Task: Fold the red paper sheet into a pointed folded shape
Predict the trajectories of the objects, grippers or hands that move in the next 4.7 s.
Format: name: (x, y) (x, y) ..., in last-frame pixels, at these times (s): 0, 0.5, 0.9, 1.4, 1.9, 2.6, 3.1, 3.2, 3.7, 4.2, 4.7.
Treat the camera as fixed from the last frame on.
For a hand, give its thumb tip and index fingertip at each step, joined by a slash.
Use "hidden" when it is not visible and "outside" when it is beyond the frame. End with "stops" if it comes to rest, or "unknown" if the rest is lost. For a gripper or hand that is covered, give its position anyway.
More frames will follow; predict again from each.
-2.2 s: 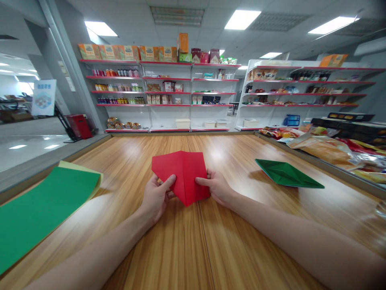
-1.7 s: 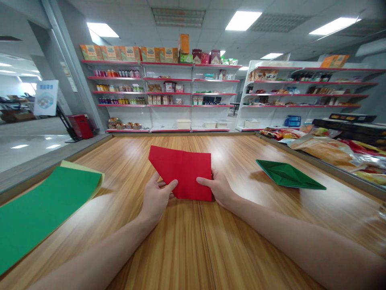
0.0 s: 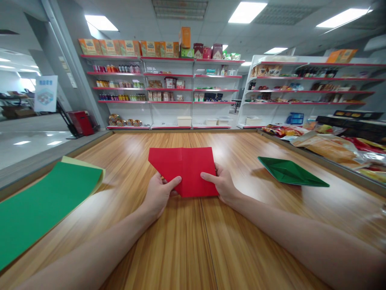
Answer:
red paper sheet: (187, 169) (187, 169) (188, 167) (186, 171) (185, 170) (194, 172) (188, 174) (188, 175) (188, 183) (187, 189) (187, 191)
left hand: (183, 176)/(177, 169) (183, 177)/(179, 170) (187, 182)/(184, 175) (181, 174)/(180, 170) (177, 172)/(175, 170) (181, 171)/(185, 165) (185, 178)/(187, 170) (185, 178)/(184, 167) (179, 177)/(181, 166) stops
right hand: (202, 174)/(202, 166) (202, 173)/(202, 163) (203, 173)/(202, 162) (200, 178)/(198, 168) (198, 179)/(197, 170) (199, 179)/(197, 168) (199, 174)/(200, 161) (203, 174)/(202, 155) (197, 194)/(180, 190) (198, 203)/(179, 205) (197, 195)/(183, 192)

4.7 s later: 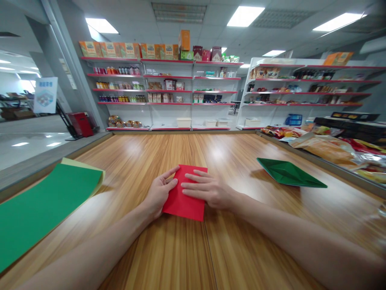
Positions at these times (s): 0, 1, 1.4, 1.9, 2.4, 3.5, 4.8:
red paper sheet: (186, 193) (186, 186) (187, 188) (190, 173) (192, 178) (198, 172) (199, 173)
left hand: (181, 180)/(179, 167) (180, 177)/(178, 166) (183, 180)/(178, 166) (190, 187)/(189, 179) (193, 193)/(185, 194) (186, 182)/(185, 186) (187, 181)/(179, 174)
right hand: (197, 196)/(183, 193) (201, 184)/(191, 181) (194, 206)/(185, 199) (198, 183)/(191, 180) (203, 185)/(198, 192) (201, 172)/(197, 178) (202, 171)/(198, 178)

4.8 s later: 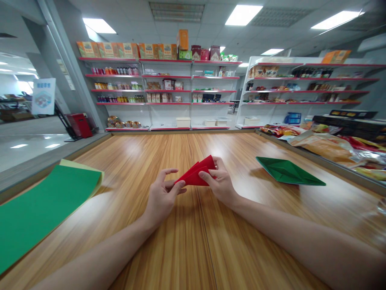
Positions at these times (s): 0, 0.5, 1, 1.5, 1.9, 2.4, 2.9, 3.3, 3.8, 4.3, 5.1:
red paper sheet: (198, 173) (198, 174) (198, 174) (197, 175) (197, 174) (195, 178) (196, 178) (195, 181) stops
left hand: (186, 181)/(178, 174) (186, 182)/(185, 174) (185, 182)/(185, 175) (188, 183)/(187, 174) (187, 182)/(188, 175) (189, 181)/(195, 184) (187, 183)/(194, 193) (186, 186)/(193, 199) (191, 193)/(191, 206) (191, 192)/(193, 202) (191, 192)/(194, 202)
right hand: (201, 171)/(197, 178) (200, 171)/(197, 179) (201, 170)/(198, 179) (201, 171)/(198, 181) (201, 170)/(199, 181) (199, 173)/(197, 183) (200, 171)/(199, 184) (199, 174)/(199, 188) (196, 178)/(195, 191) (195, 179)/(199, 193) (195, 179)/(202, 193)

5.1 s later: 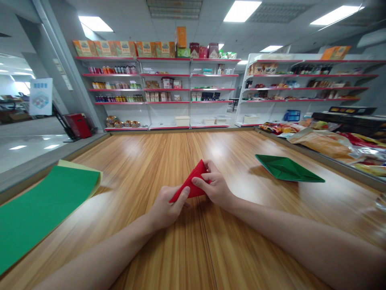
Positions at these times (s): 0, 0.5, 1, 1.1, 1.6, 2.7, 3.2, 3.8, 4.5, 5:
left hand: (190, 191)/(193, 200) (187, 182)/(194, 186) (187, 181)/(194, 183) (187, 181)/(193, 183) (188, 181)/(193, 185) (188, 185)/(195, 179) (188, 185)/(196, 182) (182, 183)/(195, 194) (190, 188)/(192, 198) (189, 187)/(193, 201)

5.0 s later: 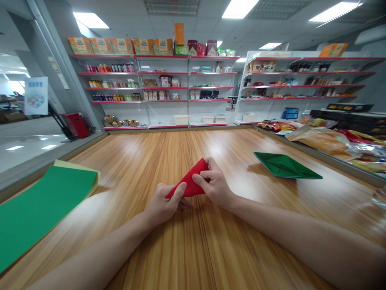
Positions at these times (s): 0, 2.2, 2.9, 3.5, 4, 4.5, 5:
red paper sheet: (191, 180) (188, 189) (187, 195) (186, 200) (181, 171) (184, 169) (187, 172)
left hand: (187, 185)/(191, 200) (183, 185)/(186, 199) (183, 185)/(186, 199) (187, 192)/(186, 205) (175, 173)/(179, 179) (177, 173)/(180, 179) (180, 176)/(184, 182)
right hand: (194, 174)/(202, 188) (191, 183)/(200, 192) (189, 187)/(198, 196) (187, 192)/(198, 199) (195, 168)/(202, 163) (177, 198)/(184, 219) (182, 188)/(190, 209)

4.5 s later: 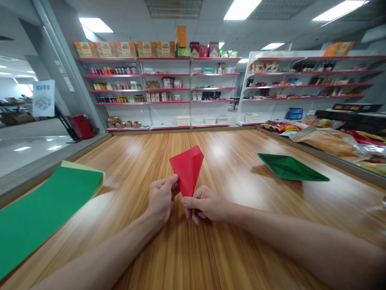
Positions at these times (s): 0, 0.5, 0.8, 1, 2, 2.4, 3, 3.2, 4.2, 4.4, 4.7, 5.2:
red paper sheet: (188, 170) (191, 173) (190, 176) (191, 177) (191, 180) (192, 179) (194, 175) (194, 175) (194, 175) (191, 175) (190, 173) (191, 181)
left hand: (181, 175)/(184, 180) (184, 177)/(188, 184) (185, 178)/(188, 184) (186, 178)/(189, 184) (186, 180)/(189, 184) (186, 180)/(188, 185) (182, 176)/(184, 188) (181, 176)/(182, 187) (183, 175)/(184, 188) (181, 175)/(182, 186) (181, 175)/(182, 186) (184, 175)/(187, 193)
right hand: (182, 199)/(189, 220) (186, 189)/(194, 210) (191, 182)/(196, 204) (191, 184)/(199, 207) (203, 167)/(205, 187) (198, 175)/(201, 194) (198, 173)/(200, 193) (197, 175)/(200, 196) (205, 166)/(208, 189) (212, 162)/(207, 189) (210, 165)/(204, 188) (198, 177)/(199, 202)

